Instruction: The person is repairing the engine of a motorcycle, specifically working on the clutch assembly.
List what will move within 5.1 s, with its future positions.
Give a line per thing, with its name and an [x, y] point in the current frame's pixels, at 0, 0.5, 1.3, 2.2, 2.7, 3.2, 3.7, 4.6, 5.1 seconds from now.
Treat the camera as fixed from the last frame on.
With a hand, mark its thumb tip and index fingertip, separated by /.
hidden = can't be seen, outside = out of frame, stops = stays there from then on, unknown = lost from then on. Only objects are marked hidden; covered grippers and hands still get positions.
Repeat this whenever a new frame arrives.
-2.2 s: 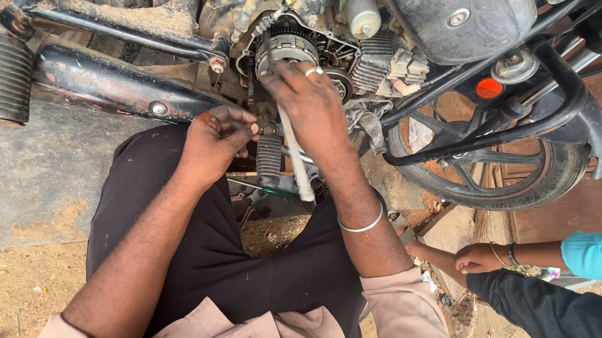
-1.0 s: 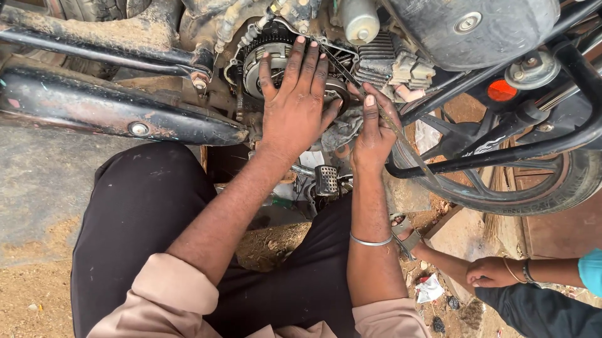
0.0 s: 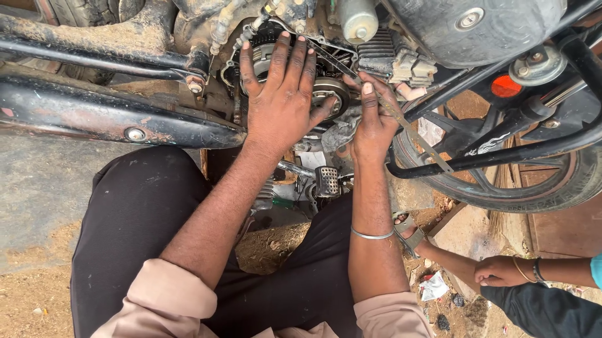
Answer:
long thin hacksaw blade: [376, 96] [375, 97] [377, 103] [369, 98] [372, 100] [369, 95] [361, 55] [400, 68] [395, 69]
left hand: [332, 96]/[304, 52] [338, 99]/[302, 51] [339, 91]/[300, 48] [340, 93]/[300, 47] [338, 94]/[300, 45] [336, 91]/[296, 42] [331, 91]/[292, 40] [319, 93]/[290, 41] [321, 87]/[289, 39]
right hand: [364, 85]/[358, 75] [364, 90]/[359, 79] [359, 86]/[354, 74] [357, 86]/[353, 73] [355, 85]/[351, 72] [352, 81]/[345, 67] [328, 52]/[331, 38] [326, 41]/[330, 32] [319, 42]/[320, 33]

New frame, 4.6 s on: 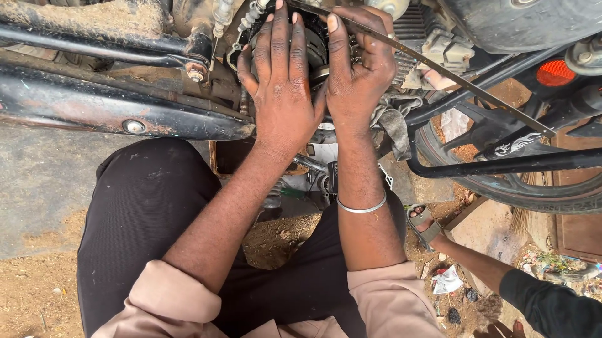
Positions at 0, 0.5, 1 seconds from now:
right hand: [333, 25]/[338, 14] [324, 26]/[326, 15] [314, 23]/[318, 12]

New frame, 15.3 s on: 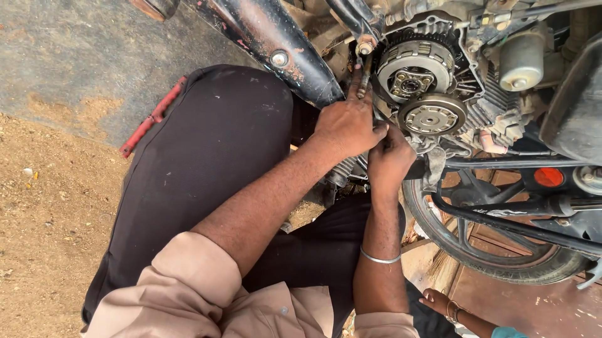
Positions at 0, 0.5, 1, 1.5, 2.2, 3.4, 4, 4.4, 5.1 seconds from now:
left hand: [384, 132]/[366, 84] [389, 125]/[362, 91] [392, 120]/[365, 86] [392, 119]/[364, 82] [391, 118]/[365, 79] [390, 113]/[364, 77] [389, 115]/[362, 83] [388, 112]/[360, 70] [386, 112]/[360, 81]
right hand: [382, 129]/[382, 125] [383, 129]/[381, 135] [384, 123]/[378, 128] [384, 118]/[377, 128] [382, 118]/[377, 124] [381, 116]/[375, 132] [380, 110]/[372, 124] [380, 111]/[371, 118] [374, 126]/[372, 126]

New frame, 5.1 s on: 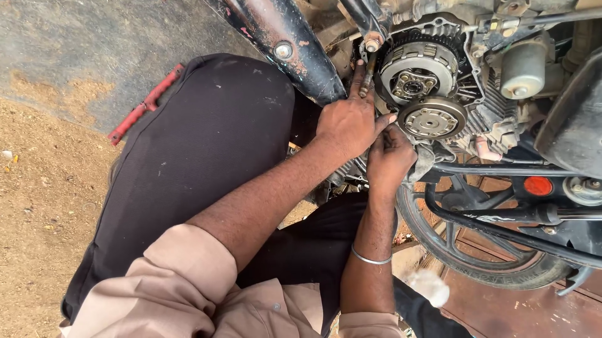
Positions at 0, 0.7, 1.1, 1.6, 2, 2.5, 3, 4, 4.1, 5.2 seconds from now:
left hand: [393, 118]/[368, 85] [393, 118]/[367, 88] [393, 119]/[366, 83] [397, 125]/[367, 104] [390, 131]/[363, 86] [394, 157]/[371, 104] [397, 154]/[369, 110] [372, 159]/[356, 132] [378, 146]/[364, 120] [353, 131]/[361, 102]

